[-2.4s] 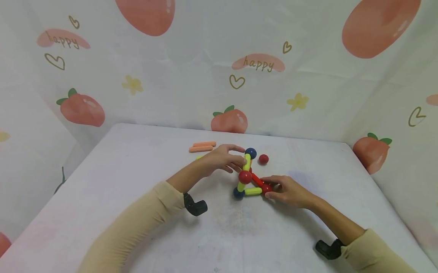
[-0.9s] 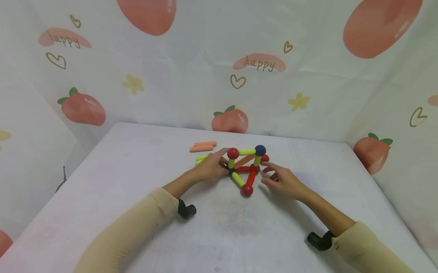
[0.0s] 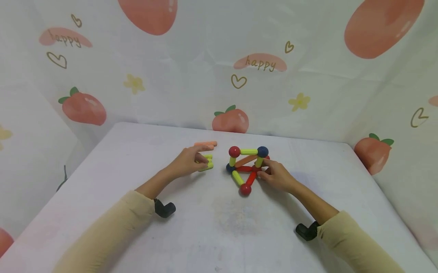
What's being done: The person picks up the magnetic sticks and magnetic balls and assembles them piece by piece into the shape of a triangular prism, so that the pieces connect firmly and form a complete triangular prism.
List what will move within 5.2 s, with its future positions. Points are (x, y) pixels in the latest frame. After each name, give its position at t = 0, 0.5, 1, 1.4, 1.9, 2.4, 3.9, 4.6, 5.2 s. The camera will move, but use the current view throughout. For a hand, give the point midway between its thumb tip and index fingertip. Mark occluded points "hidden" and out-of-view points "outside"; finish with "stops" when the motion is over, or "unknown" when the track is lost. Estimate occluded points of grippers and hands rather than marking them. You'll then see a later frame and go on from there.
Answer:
red magnetic ball: (266, 159) (266, 159) (266, 159) (266, 159) (266, 159) hidden (254, 174) (252, 169) (253, 169)
short yellow-green magnetic stick: (207, 167) (208, 170) (233, 179) (251, 182) stops
left hand: (208, 158) (205, 168) (232, 182) (248, 185) (230, 171) (232, 168) stops

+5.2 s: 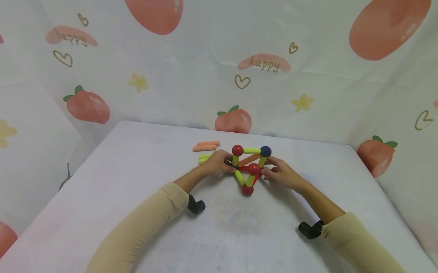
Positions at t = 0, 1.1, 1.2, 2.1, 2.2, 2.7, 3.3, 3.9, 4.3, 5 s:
short yellow-green magnetic stick: (203, 162) (203, 162) (203, 162) (203, 162) (203, 162) (203, 162) (205, 161) (208, 161) (208, 162) (228, 166)
long orange magnetic stick: (204, 148) (206, 148) (206, 148) (223, 156) (230, 162) (243, 171) stops
left hand: (235, 167) (195, 144) (195, 146) (225, 161) (230, 166) (241, 173) (222, 163) (200, 159) (204, 163) (226, 168)

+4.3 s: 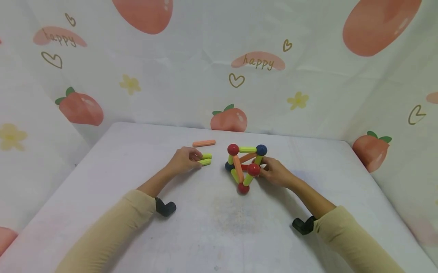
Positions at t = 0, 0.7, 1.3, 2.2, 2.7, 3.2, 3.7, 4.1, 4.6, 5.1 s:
magnetic stick and ball structure: (246, 166) (245, 167) (247, 166) (247, 166) (247, 166) (246, 166) (245, 166) (244, 161) (243, 157) (244, 157)
red magnetic ball: (254, 170) (254, 170) (254, 170) (254, 170) (252, 173) (247, 174) (235, 168) (232, 160) (231, 154) (231, 154)
short yellow-green magnetic stick: (248, 180) (248, 180) (248, 180) (248, 180) (247, 183) (243, 182) (230, 177) (229, 170) (228, 163) (228, 163)
short yellow-green magnetic stick: (204, 162) (223, 166) (239, 160) (240, 158) (241, 160) (240, 160) (237, 156) (238, 150) (238, 145) (239, 144)
left hand: (200, 163) (222, 168) (240, 166) (248, 174) (250, 179) (241, 186) (229, 181) (228, 172) (225, 163) (197, 140)
right hand: (253, 167) (253, 167) (254, 168) (254, 168) (253, 168) (253, 173) (253, 181) (252, 177) stops

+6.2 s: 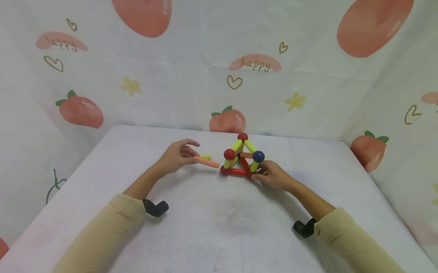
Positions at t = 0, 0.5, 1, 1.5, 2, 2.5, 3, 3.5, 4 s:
short yellow-green magnetic stick: (205, 157) (205, 157) (205, 157) (205, 157) (204, 157) (203, 157) (203, 157) (208, 144) (241, 153)
long orange magnetic stick: (207, 162) (231, 171) (237, 170) (239, 167) (239, 167) stops
left hand: (197, 154) (219, 163) (227, 160) (232, 156) (232, 158) (229, 156) (199, 152) (202, 141) (238, 148)

